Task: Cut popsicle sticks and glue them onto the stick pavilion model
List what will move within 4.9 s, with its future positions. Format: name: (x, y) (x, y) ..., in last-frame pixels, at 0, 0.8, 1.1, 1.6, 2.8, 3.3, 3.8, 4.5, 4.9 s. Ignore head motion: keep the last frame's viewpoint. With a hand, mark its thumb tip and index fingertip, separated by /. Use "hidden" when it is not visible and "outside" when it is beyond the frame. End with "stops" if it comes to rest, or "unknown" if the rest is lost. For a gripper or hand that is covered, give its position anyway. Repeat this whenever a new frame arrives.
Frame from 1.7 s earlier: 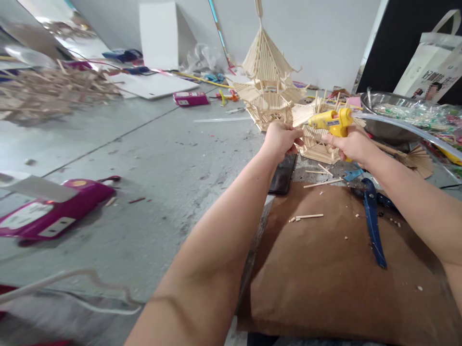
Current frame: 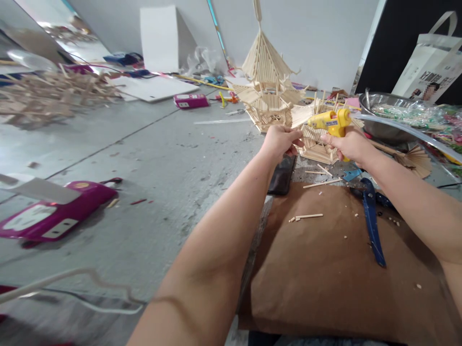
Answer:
yellow hot glue gun: (334, 122) (334, 122) (332, 122) (351, 119) (421, 164) (417, 165) (413, 166) (420, 166) (420, 166)
left hand: (303, 133)/(302, 139) (303, 133)/(301, 139) (303, 133)/(302, 140) (300, 134)/(301, 138) (350, 190)/(341, 193) (333, 179)/(329, 183) (318, 176)/(317, 176) (325, 184)/(324, 184) (349, 177)/(345, 175)
right hand: (320, 138)/(330, 143) (321, 137)/(329, 143) (319, 137)/(328, 144) (335, 135)/(340, 138) (413, 159)/(412, 166) unknown

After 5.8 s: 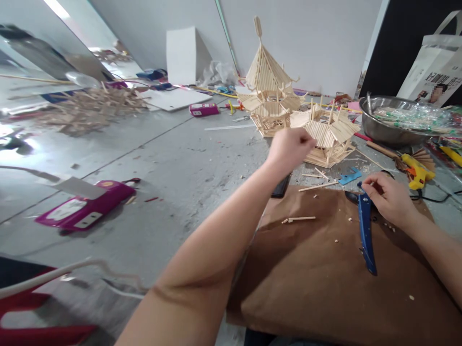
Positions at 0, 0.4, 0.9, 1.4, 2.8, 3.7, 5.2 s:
short wooden stick: (316, 147) (294, 134) (295, 133) (296, 134) (295, 132) (361, 183) (383, 202)
left hand: (314, 145)/(312, 151) (294, 136)/(290, 143) (295, 137)/(290, 141) (294, 136)/(291, 140) (295, 132)/(291, 139) (360, 187)/(358, 195) (372, 201)/(374, 207)
right hand: (364, 186)/(363, 188) (358, 194)/(357, 197) (357, 195)/(356, 198) (356, 196)/(355, 199) (358, 192)/(357, 195) (365, 183)/(362, 183) unknown

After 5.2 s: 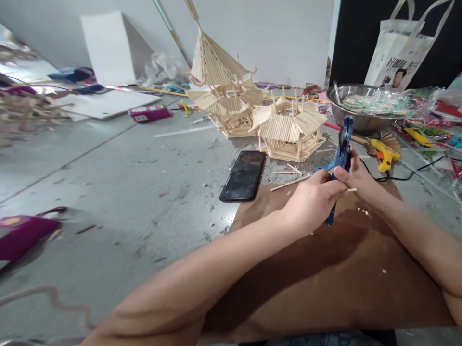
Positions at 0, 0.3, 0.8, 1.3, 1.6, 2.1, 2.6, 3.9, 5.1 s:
blue cutting pliers: hidden (353, 155) (343, 163) (339, 166) (338, 167) (337, 167) (336, 170) (341, 174) (339, 174)
short wooden stick: (351, 190) (357, 194) (322, 154) (319, 156) (319, 156) (319, 156) (320, 161) (253, 134) (259, 133)
left hand: (340, 191)/(344, 197) (346, 194)/(353, 198) (316, 159)/(318, 169) (319, 164)/(320, 173) (318, 164)/(322, 171) (319, 165)/(320, 174) (319, 168)/(317, 180) (251, 135)/(254, 142) (257, 133)/(260, 144)

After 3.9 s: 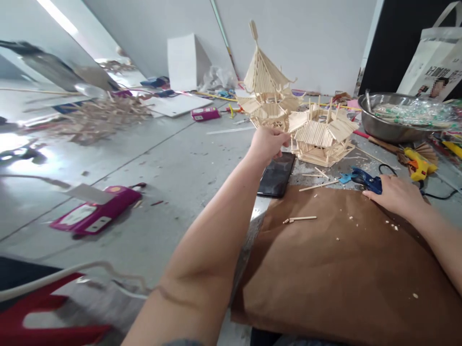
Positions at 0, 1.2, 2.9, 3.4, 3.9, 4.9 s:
yellow hot glue gun: (420, 163) (420, 163) hidden (421, 110) (328, 117) (317, 123)
blue cutting pliers: (369, 182) (367, 182) (372, 196) stops

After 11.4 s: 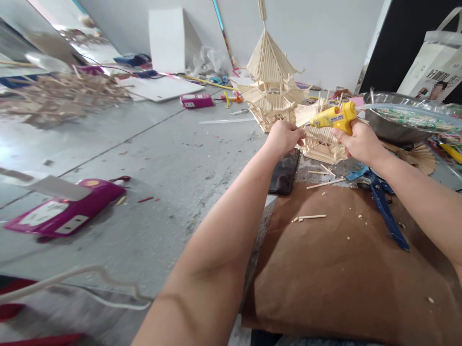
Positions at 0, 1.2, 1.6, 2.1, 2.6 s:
yellow hot glue gun: (339, 117) (346, 114) (368, 118) (360, 119) (352, 121)
right hand: (332, 130)/(334, 129) (338, 128)/(340, 127) (358, 127)/(357, 128) (352, 129)/(351, 130) (343, 132)/(343, 134)

